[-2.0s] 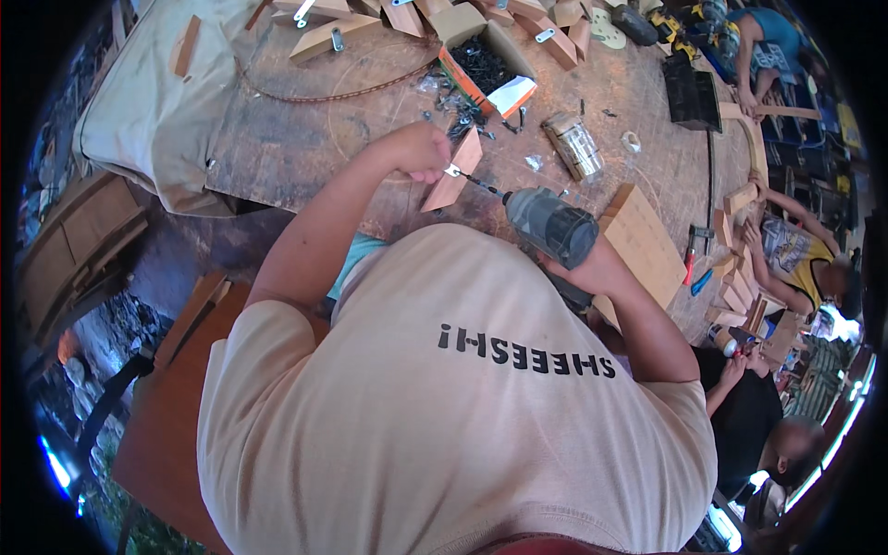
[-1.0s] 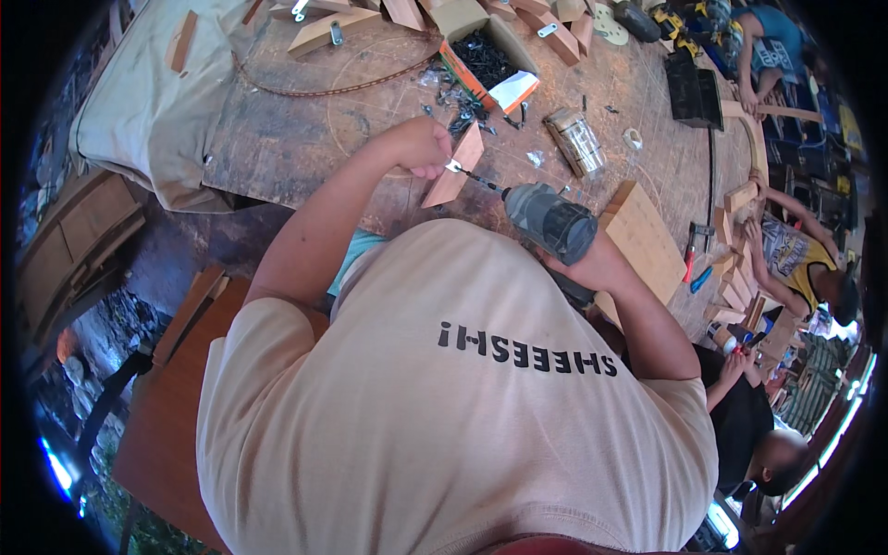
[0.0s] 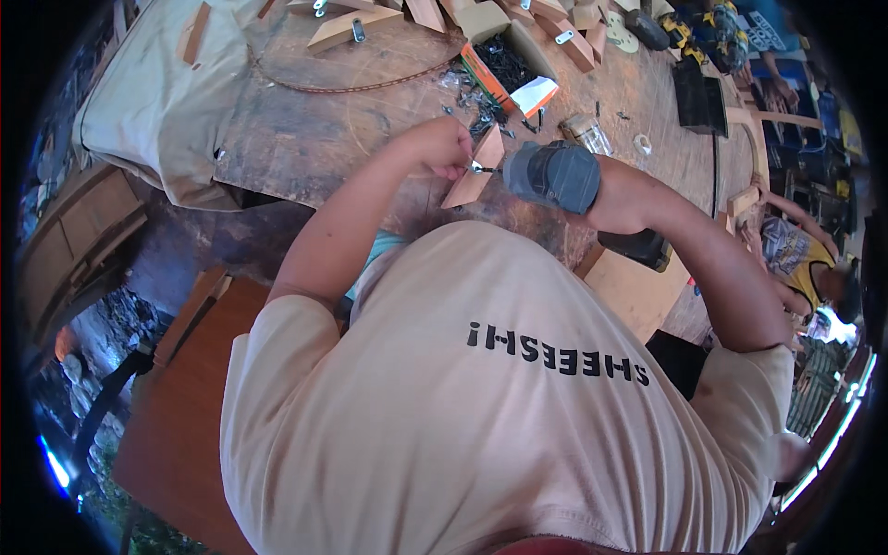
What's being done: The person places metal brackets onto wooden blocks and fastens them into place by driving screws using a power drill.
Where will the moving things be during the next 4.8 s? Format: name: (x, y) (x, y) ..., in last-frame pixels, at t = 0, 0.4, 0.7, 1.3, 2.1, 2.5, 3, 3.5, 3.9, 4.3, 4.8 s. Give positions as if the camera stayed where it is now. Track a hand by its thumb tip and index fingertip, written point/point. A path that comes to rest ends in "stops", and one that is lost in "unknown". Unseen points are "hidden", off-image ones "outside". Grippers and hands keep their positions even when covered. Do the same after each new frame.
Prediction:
grey cordless power drill: (552, 176) (548, 157) (549, 155) (554, 162) (558, 165) (555, 161) (555, 163) (552, 168) (553, 163) stops
right hand: (565, 216)/(554, 181) (567, 195)/(557, 168) (564, 194)/(565, 181) (572, 197)/(556, 170) (574, 192)/(559, 171) (569, 192)/(557, 172) (571, 195)/(556, 172) (572, 194)/(555, 173) (569, 192)/(552, 168) (566, 193)/(552, 167) (561, 194)/(553, 165)

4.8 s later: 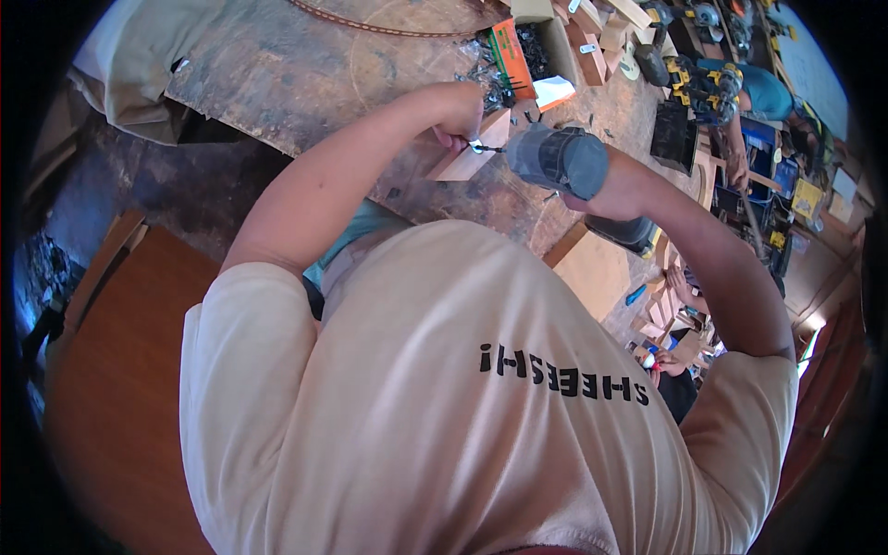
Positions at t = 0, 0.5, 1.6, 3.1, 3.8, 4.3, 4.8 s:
grey cordless power drill: (558, 161) (549, 158) (553, 251) (540, 124) (516, 139) (526, 143) (526, 134)
angle-cut wooden block: (473, 147) (468, 144) (512, 16) (618, 42) stops
small flat metal bracket: (476, 146) (473, 144) (505, 13) hidden hidden hidden hidden
left hand: (472, 139)/(468, 137) (470, 136)/(465, 134) (503, 13)/(503, 22) (508, 176)/(535, 137) (519, 182)/(528, 154) (525, 184)/(538, 156) (528, 179)/(541, 154)
right hand: (564, 197)/(557, 166) (565, 202)/(556, 173) (532, 248)/(547, 224) (556, 183)/(577, 158) (655, 253)/(663, 251) (648, 244)/(649, 245) (643, 249)/(643, 252)

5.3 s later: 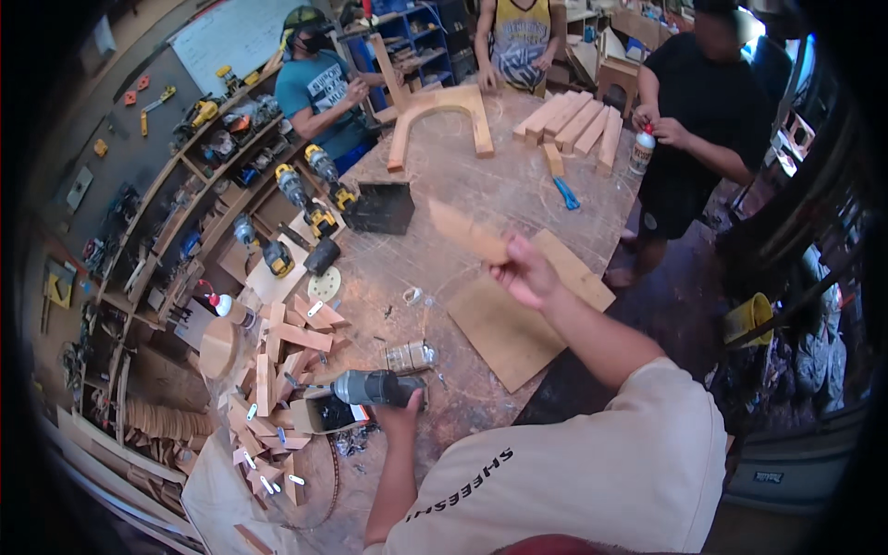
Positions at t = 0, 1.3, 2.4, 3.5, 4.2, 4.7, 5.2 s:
angle-cut wooden block: (469, 232) (400, 445) (410, 445) (413, 460) stops
left hand: (414, 391)/(388, 377) (393, 442)/(388, 426) (394, 436)/(397, 425) (359, 437)/(345, 433) (339, 409)/(335, 409) (324, 408)/(323, 404) (333, 413)/(328, 410)
right hand: (512, 244)/(504, 240) (421, 444)/(414, 438) (416, 435)/(408, 431) (456, 427)/(460, 423) stops

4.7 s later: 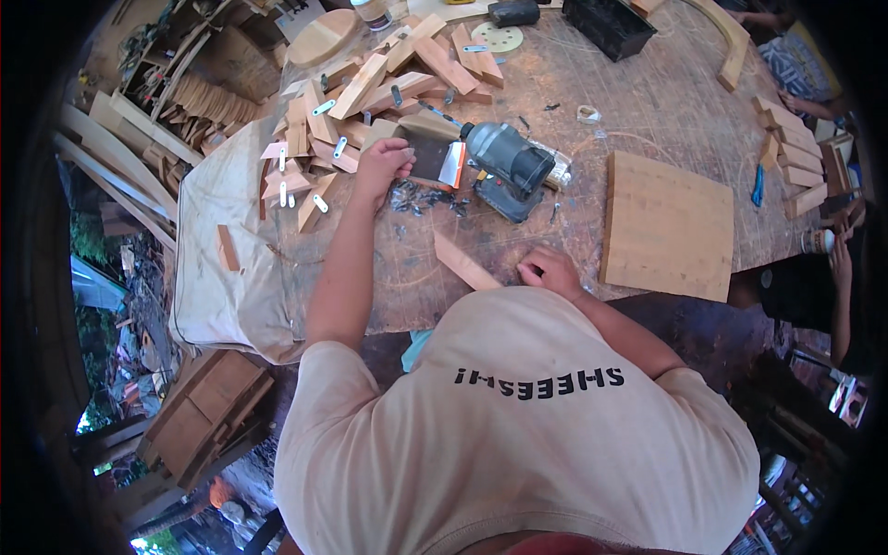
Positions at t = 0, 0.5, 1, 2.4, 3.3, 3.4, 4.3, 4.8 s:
right hand: (522, 266)/(528, 264) (522, 266)/(529, 266) (512, 267)/(517, 264) (513, 259)/(515, 256) (509, 259)/(512, 255) (510, 257)/(513, 254) (513, 259)/(515, 254) (674, 176)/(679, 152)

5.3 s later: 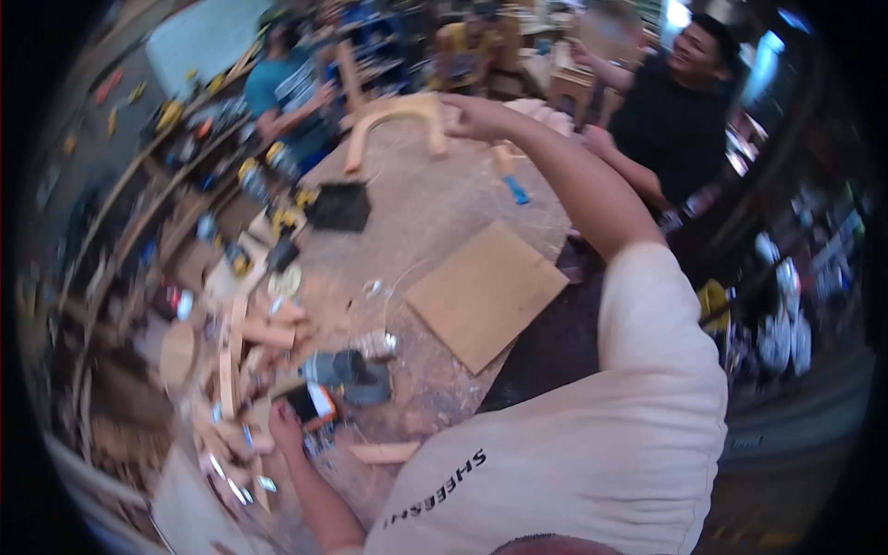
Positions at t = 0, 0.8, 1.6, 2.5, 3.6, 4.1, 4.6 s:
right hand: (455, 130)/(455, 98) (407, 350)/(403, 347) (392, 343)/(392, 335) (405, 341)/(405, 335) unknown

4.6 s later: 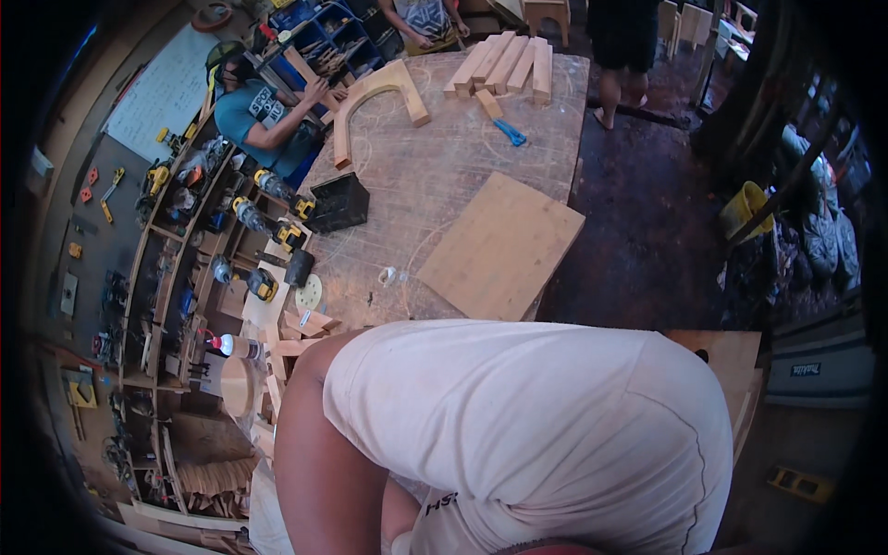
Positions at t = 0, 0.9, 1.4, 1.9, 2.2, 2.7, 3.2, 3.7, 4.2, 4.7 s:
small flat metal bracket: hidden hidden hidden (344, 391) (364, 351) (425, 419) (421, 406) stops

